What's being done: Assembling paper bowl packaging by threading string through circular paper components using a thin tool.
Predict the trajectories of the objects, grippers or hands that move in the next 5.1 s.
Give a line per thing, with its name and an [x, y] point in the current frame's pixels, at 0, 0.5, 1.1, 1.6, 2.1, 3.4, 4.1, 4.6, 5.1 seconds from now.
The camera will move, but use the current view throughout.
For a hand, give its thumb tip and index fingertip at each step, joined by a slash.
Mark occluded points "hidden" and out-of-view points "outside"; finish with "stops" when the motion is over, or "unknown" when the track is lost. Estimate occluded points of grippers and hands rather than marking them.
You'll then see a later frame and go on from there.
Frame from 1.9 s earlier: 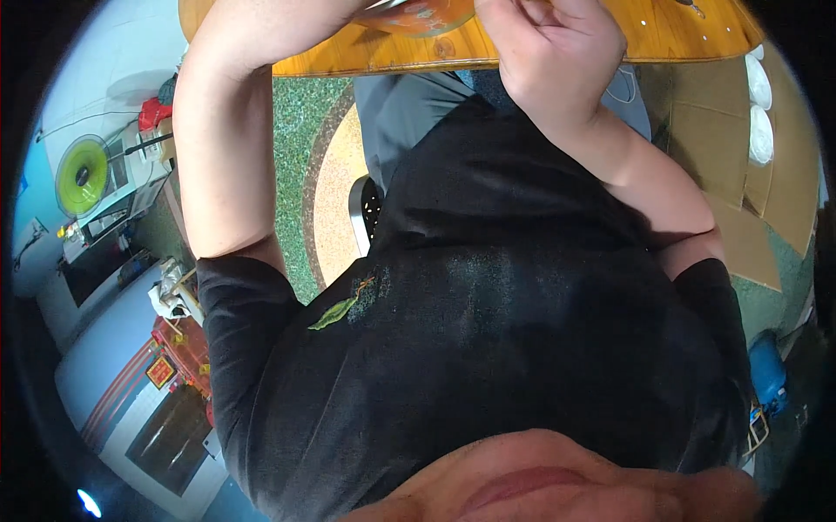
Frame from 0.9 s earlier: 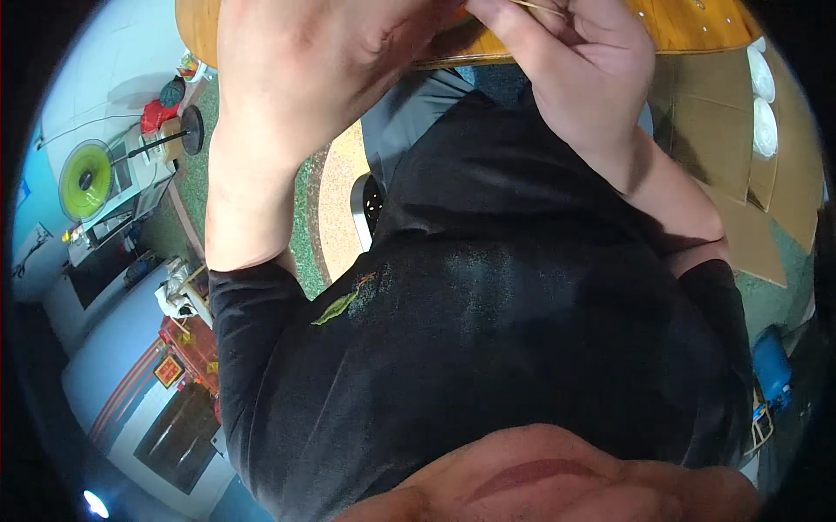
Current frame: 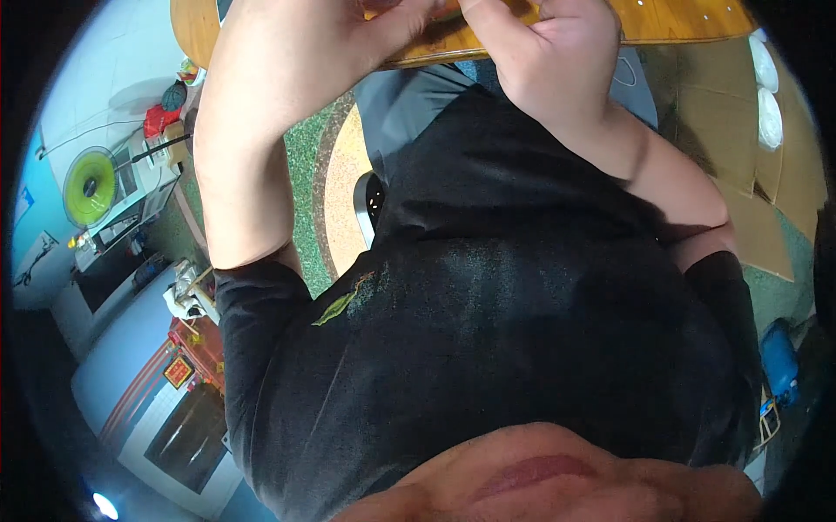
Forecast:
orange paper bowl with white interior: [441, 16] [425, 6] [422, 7] outside outside outside outside outside outside
piece of beige twine: hidden hidden hidden outside hidden [593, 22] hidden hidden hidden
left hand: [410, 2]/outside outside outside outside outside outside outside outside outside

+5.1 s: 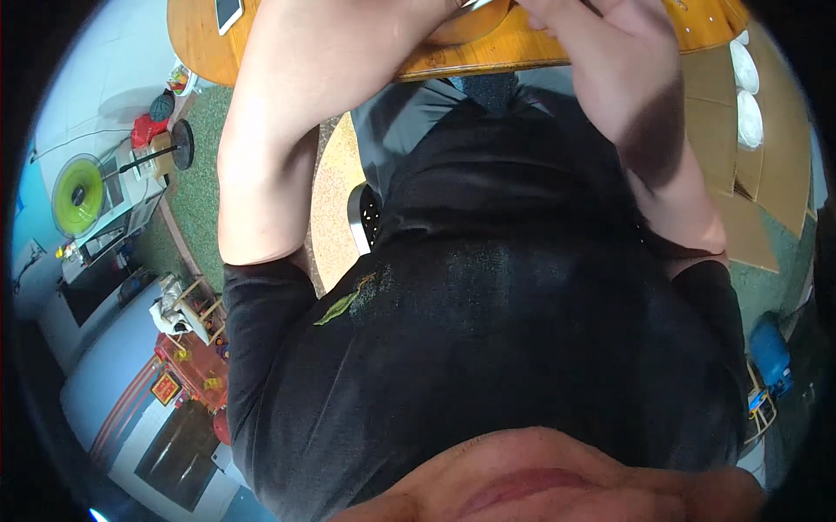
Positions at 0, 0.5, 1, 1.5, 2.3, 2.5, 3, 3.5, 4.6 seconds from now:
orange paper bowl with white interior: [475, 13] [477, 17] [472, 23] [466, 17] outside outside outside outside outside
piece of beige twine: hidden hidden hidden hidden [512, 13] [509, 8] outside outside outside
right hand: outside outside [523, 3]/outside [545, 8]/outside [545, 18]/[548, 19] [526, 27]/[534, 23] [542, 5]/[537, 2] outside outside

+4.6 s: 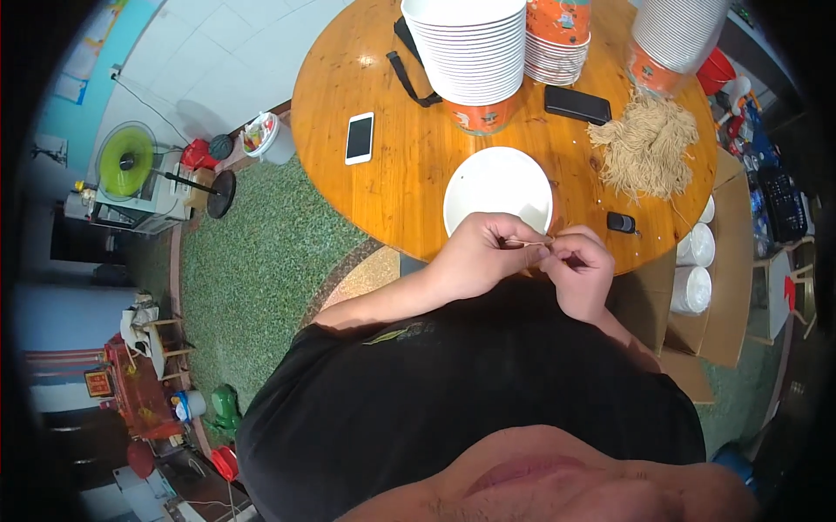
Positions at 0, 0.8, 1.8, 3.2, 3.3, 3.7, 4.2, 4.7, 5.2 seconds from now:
orange paper bowl with white interior: [498, 193] [532, 228] [511, 237] [515, 251] [518, 251] [519, 244] [531, 254] stops
piece of beige twine: [530, 243] [523, 249] [521, 232] [549, 220] [551, 224] [572, 212] stops
left hand: [542, 254]/[545, 252] [498, 196]/[521, 204] [445, 198]/[477, 191] [586, 187]/[592, 182] [598, 194]/[598, 188] [596, 200]/[597, 169] [556, 218]/[556, 209] [551, 214]/[554, 204] [548, 221]/[550, 201]
right hand: [540, 257]/[550, 250] [536, 270]/[546, 263] [549, 233]/[549, 212] [555, 218]/[552, 224] [564, 222]/[554, 219] [571, 211]/[567, 209] [577, 211]/[574, 204] [607, 223]/[604, 213] [606, 225]/[610, 216]

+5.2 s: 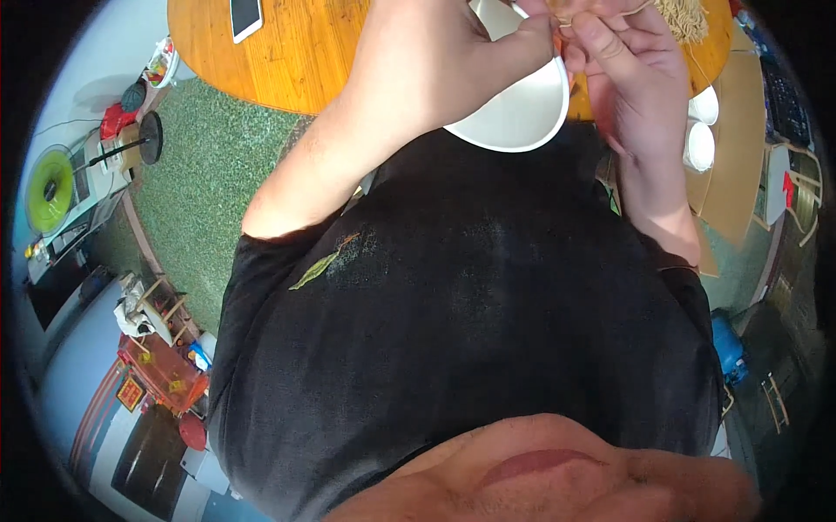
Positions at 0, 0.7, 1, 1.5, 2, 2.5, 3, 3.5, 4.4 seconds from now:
orange paper bowl with white interior: [512, 91] [522, 84] [529, 79] [545, 89] [542, 97] [563, 88] [545, 73] [415, 5] outside
piece of beige twine: [588, 18] [562, 13] [592, 15] [600, 21] [600, 36] [600, 22] [573, 2] [488, 8] [479, 39]
left hand: [539, 32]/[538, 1] [547, 17]/outside [564, 26]/outside [566, 32]/[554, 17] [593, 40]/[586, 24] [544, 32]/[525, 30] [444, 28]/[439, 26] [302, 30]/[302, 26] [440, 41]/[433, 29]
right hand: [646, 49]/[649, 37] [576, 30]/[603, 20] [582, 28]/[618, 25] [599, 20]/[646, 30] [601, 54]/[652, 82] [630, 32]/[682, 52] [643, 6]/[673, 7] [640, 40]/[637, 28] [579, 92]/[565, 84]

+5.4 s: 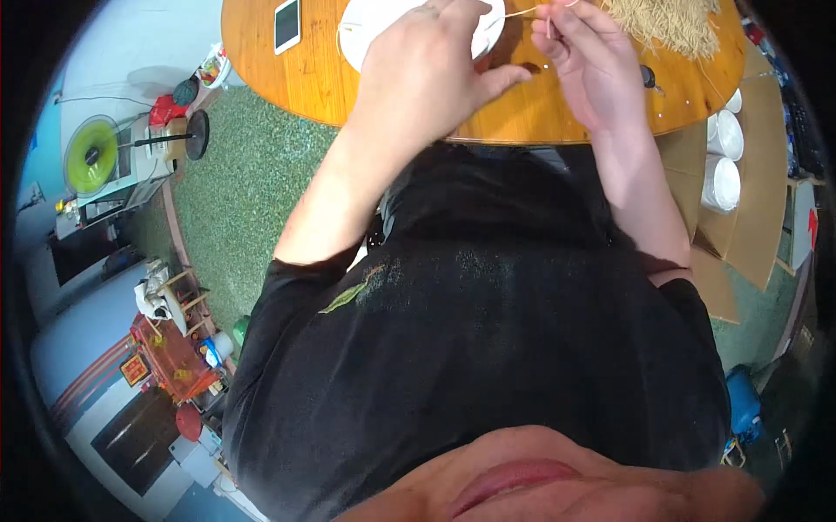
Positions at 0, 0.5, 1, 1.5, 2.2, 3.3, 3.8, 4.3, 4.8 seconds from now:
orange paper bowl with white interior: [421, 16] [461, 71] [453, 90] [466, 94] [457, 77] [475, 89] [466, 94] stops
piece of beige twine: [522, 12] [422, 56] hidden hidden [492, 76] hidden hidden hidden hidden
left hand: [519, 69]/[487, 14] [453, 76]/[442, 50] [428, 73]/[448, 46] [449, 74]/[461, 54] [470, 91]/[479, 67] [490, 85]/[493, 63] [477, 74]/[483, 76] [482, 62]/[485, 51] [468, 60]/[466, 57]
right hand: [563, 14]/[550, 5] [543, 7]/[544, 2] [478, 56]/[491, 52] [496, 60]/[512, 60] [499, 83]/[521, 80] [509, 79]/[531, 82] [502, 72]/[521, 74] [502, 68]/[497, 60] [498, 65]/[489, 52]

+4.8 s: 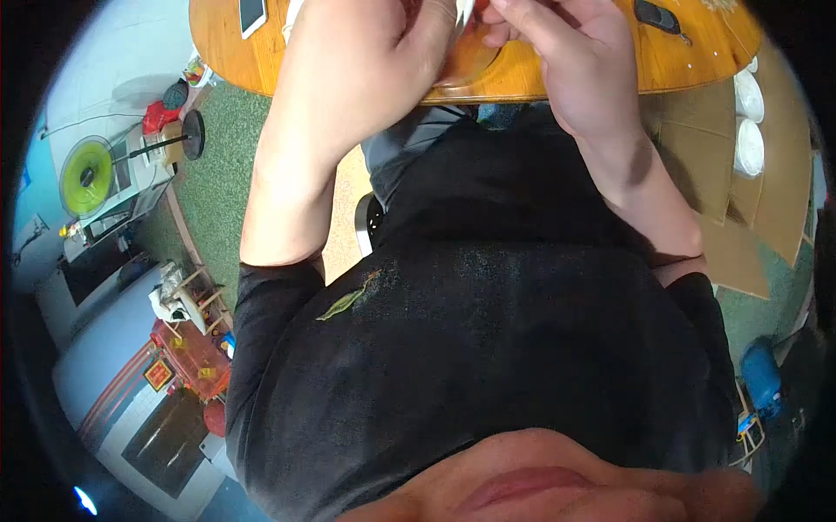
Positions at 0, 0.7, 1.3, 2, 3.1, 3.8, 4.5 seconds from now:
orange paper bowl with white interior: [460, 31] [467, 35] [479, 49] [479, 65] [475, 60] [447, 42] [458, 52]
left hand: outside outside [454, 7]/[449, 5] [453, 11]/outside [487, 38]/[492, 2] [458, 6]/[468, 18] outside/[458, 4]
right hand: outside outside outside [494, 25]/outside [516, 26]/[501, 23] [524, 17]/[536, 8] [540, 21]/[538, 22]

